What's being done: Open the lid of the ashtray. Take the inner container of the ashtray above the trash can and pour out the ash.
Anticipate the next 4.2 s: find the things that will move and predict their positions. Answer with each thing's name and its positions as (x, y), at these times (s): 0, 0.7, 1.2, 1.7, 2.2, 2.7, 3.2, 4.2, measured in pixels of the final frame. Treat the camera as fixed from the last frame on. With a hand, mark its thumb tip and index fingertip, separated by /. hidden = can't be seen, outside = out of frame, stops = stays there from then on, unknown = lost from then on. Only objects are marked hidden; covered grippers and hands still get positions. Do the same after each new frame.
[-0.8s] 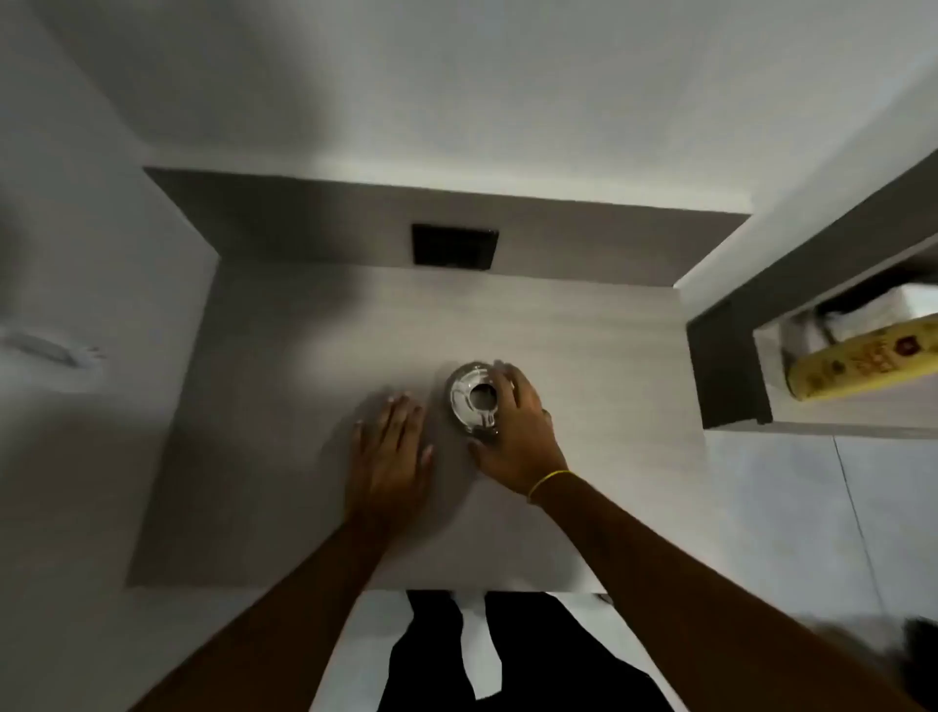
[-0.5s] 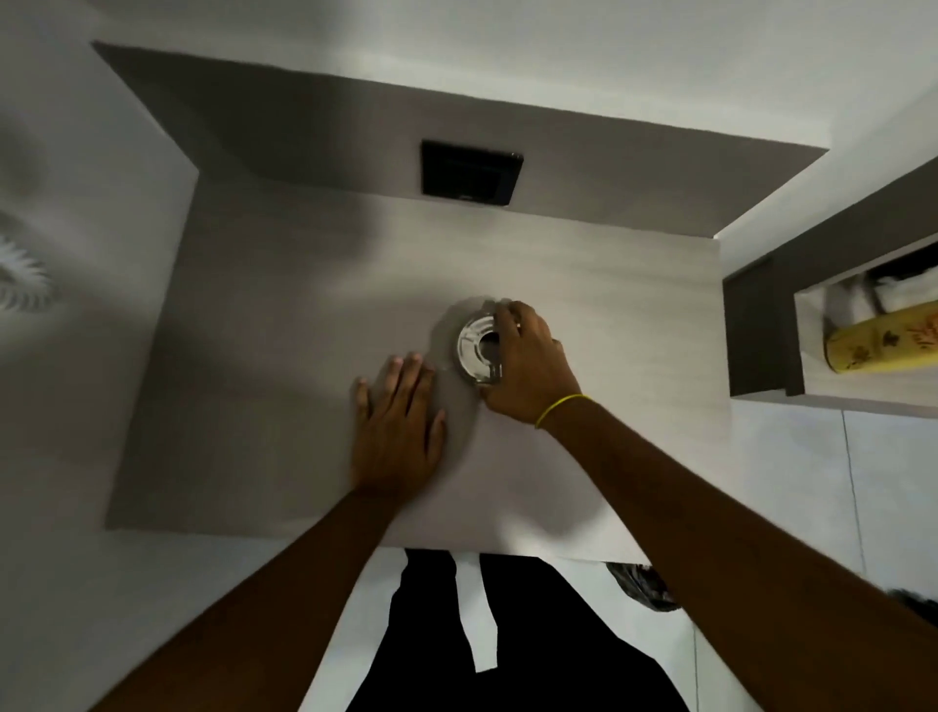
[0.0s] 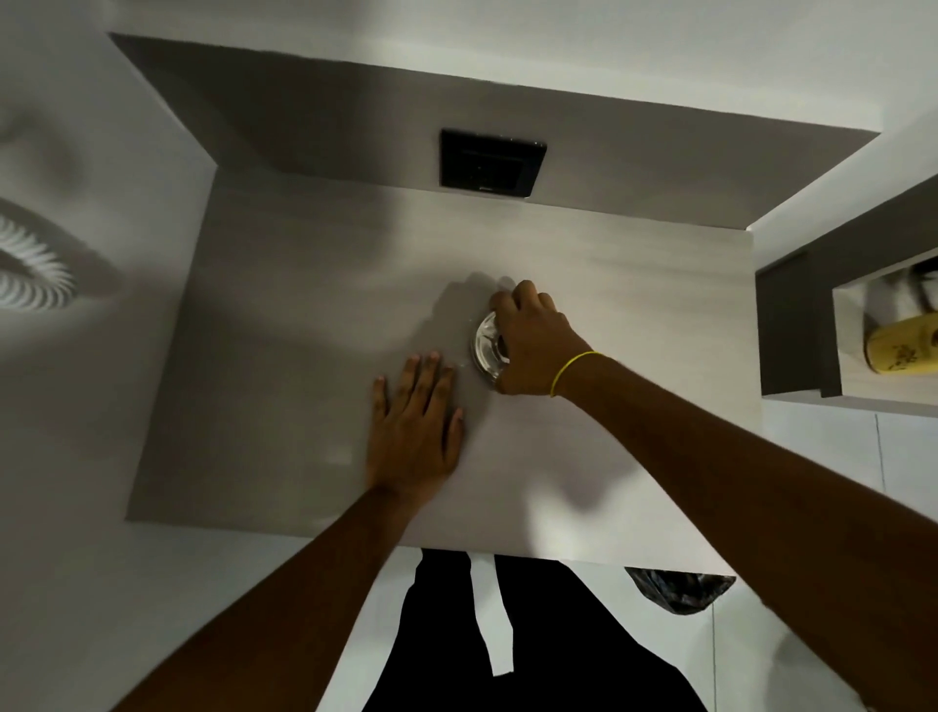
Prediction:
metal ashtray lid with center hole: (506, 345) (601, 349) stops
round metal ashtray bowl: hidden (512, 345) (512, 345) (585, 330) (888, 597) (747, 583) (720, 569) (821, 541)
left hand: (453, 408)/(443, 365) (457, 409)/(442, 366) (490, 444)/(477, 385) (604, 496)/(633, 454) (591, 498)/(627, 463) (590, 503)/(626, 460) (628, 508)/(650, 476) (595, 514)/(638, 467)
right hand: (499, 387)/(499, 310) (572, 386)/(611, 305) (540, 330)/(543, 284) (621, 333)/(616, 307) (895, 617)/outside (756, 589)/(756, 528) (733, 573)/(727, 531) (813, 570)/(835, 555)

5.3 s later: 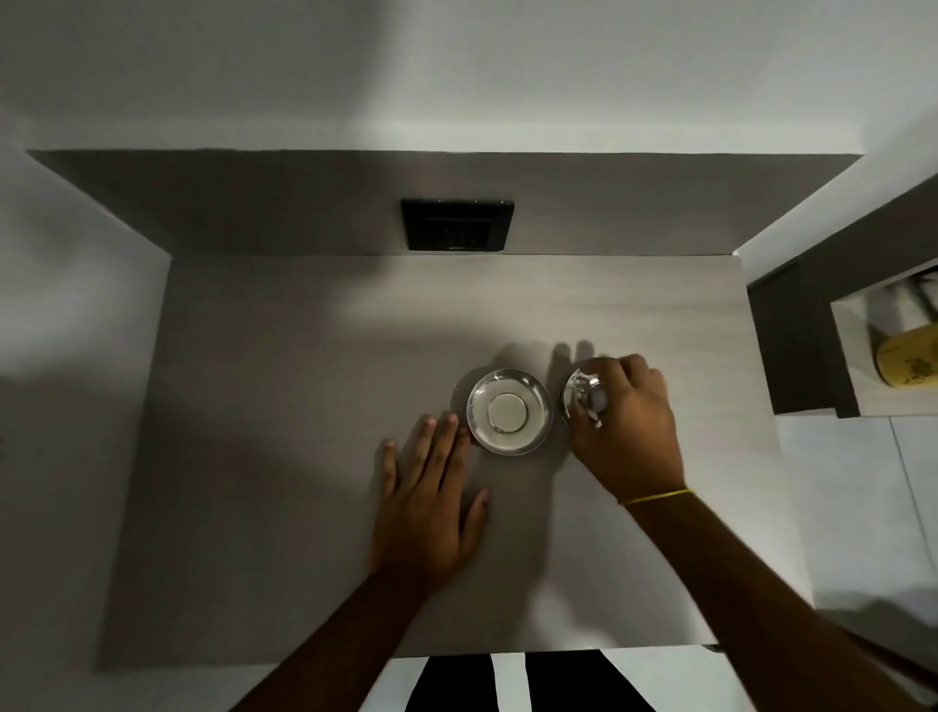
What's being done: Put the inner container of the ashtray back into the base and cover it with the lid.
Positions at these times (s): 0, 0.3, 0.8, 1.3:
metal ashtray lid with center hole: (596, 399) (592, 403) (515, 404) (510, 364)
left hand: (478, 489)/(459, 428) (479, 490)/(458, 428) (479, 487)/(457, 426) (489, 448)/(466, 377)
right hand: (577, 405)/(589, 376) (567, 441)/(557, 366) (493, 448)/(495, 356) (494, 414)/(474, 323)

